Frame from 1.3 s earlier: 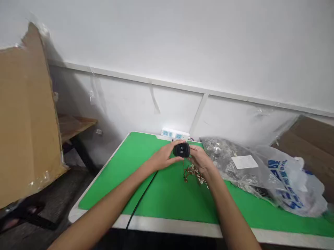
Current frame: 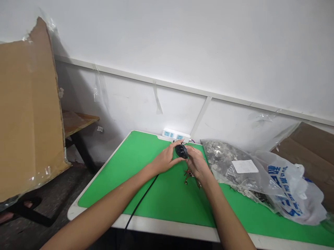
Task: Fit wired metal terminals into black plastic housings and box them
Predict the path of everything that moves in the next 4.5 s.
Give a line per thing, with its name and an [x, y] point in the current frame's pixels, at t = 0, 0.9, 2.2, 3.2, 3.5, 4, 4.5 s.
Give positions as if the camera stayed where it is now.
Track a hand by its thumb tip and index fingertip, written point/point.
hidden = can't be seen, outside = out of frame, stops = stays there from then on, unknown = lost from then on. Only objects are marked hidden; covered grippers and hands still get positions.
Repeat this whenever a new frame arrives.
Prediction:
black plastic housing: [181, 151] [180, 144] [175, 147] [181, 155] stops
left hand: [184, 160]/[183, 143] [181, 151]/[180, 137] [177, 147]/[179, 139] [182, 158]/[184, 151] stops
right hand: [185, 147]/[184, 148] [183, 146]/[182, 148] [186, 149]/[184, 139] [182, 162]/[181, 145] [182, 161]/[181, 145] [183, 161]/[182, 146] [183, 159]/[182, 153]

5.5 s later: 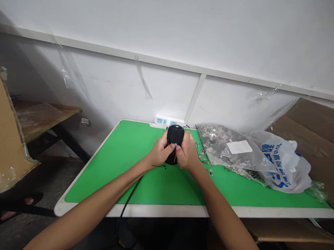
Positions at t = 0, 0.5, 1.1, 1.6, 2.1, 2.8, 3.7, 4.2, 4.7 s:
black plastic housing: [174, 143] [174, 143] [174, 141] [175, 141] [175, 142] [175, 142] [175, 140] [178, 155] [178, 157]
left hand: [177, 145]/[180, 134] [177, 145]/[179, 133] [176, 145]/[177, 135] [175, 146]/[177, 136] [176, 147]/[177, 136] [176, 145]/[176, 137] [176, 144]/[176, 137] [176, 164]/[173, 152] [174, 171]/[174, 150]
right hand: [176, 145]/[175, 139] [176, 146]/[175, 139] [176, 147]/[175, 138] [176, 147]/[175, 137] [175, 147]/[175, 140] [176, 146]/[175, 140] [177, 144]/[175, 138] [173, 159]/[177, 154] [167, 167]/[175, 152]

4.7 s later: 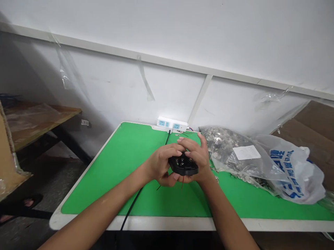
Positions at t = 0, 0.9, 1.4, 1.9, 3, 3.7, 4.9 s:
black plastic housing: [183, 165] [167, 133] [167, 129] [161, 126] [165, 132] [176, 146] [172, 154]
left hand: [179, 181]/[179, 157] [171, 132]/[169, 127] [172, 131]/[167, 124] [167, 127]/[162, 122] [171, 131]/[165, 125] [167, 145]/[180, 139] [182, 137]/[176, 133]

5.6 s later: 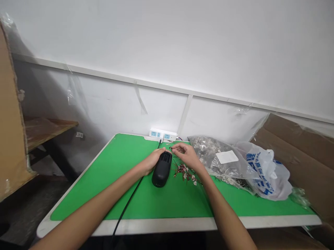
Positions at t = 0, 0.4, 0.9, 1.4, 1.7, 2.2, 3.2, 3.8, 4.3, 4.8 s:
black plastic housing: [162, 169] [162, 171] [162, 170] [169, 174] [169, 171] [169, 168] [170, 164] [167, 163] [163, 174] [163, 175]
small wired metal terminal: [172, 149] [167, 154] hidden hidden hidden hidden hidden hidden hidden hidden
left hand: [169, 146]/[170, 154] [170, 149]/[169, 156] [170, 150]/[171, 153] [173, 153]/[175, 144] [175, 159]/[176, 146] [174, 162]/[173, 151] [172, 168]/[175, 156] [151, 145]/[157, 143] [147, 149]/[151, 154] [146, 145]/[151, 154]
right hand: [173, 150]/[171, 149] [169, 155]/[166, 155] [173, 147]/[172, 153] [174, 157]/[173, 159] [174, 160]/[174, 161] [172, 162]/[171, 160] [174, 164]/[174, 165] [163, 156]/[162, 150] [160, 156]/[155, 160] [160, 156]/[154, 160]

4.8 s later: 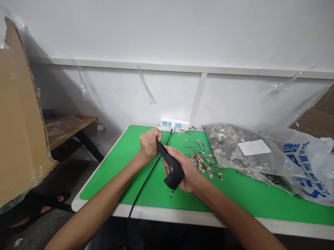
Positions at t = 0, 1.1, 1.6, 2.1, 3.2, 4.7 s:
left hand: [150, 135]/[158, 144] [152, 123]/[161, 145] [157, 121]/[161, 144] [158, 123]/[161, 144] [164, 126]/[162, 144] [166, 127]/[162, 146]
right hand: [167, 147]/[162, 150] [167, 157]/[162, 151] [166, 157]/[164, 152] [166, 154]/[164, 153] [163, 162]/[161, 152] [165, 162]/[162, 154]

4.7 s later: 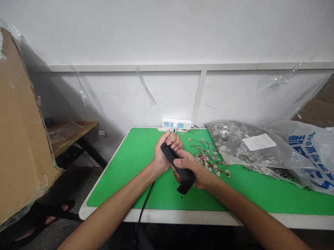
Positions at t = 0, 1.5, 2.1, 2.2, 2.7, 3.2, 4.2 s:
black plastic housing: [178, 168] [178, 168] [178, 150] [178, 145] [178, 144] [186, 134] [199, 155]
left hand: [170, 127]/[168, 146] [169, 130]/[168, 147] [166, 123]/[168, 131] [167, 122]/[166, 127] [168, 123]/[173, 127] [176, 129]/[179, 129] [194, 157]/[200, 148]
right hand: [173, 162]/[168, 154] [172, 162]/[168, 155] [171, 155]/[174, 144] [173, 153]/[178, 140] [176, 151]/[178, 138] [187, 140]/[189, 130] [201, 133]/[193, 146]

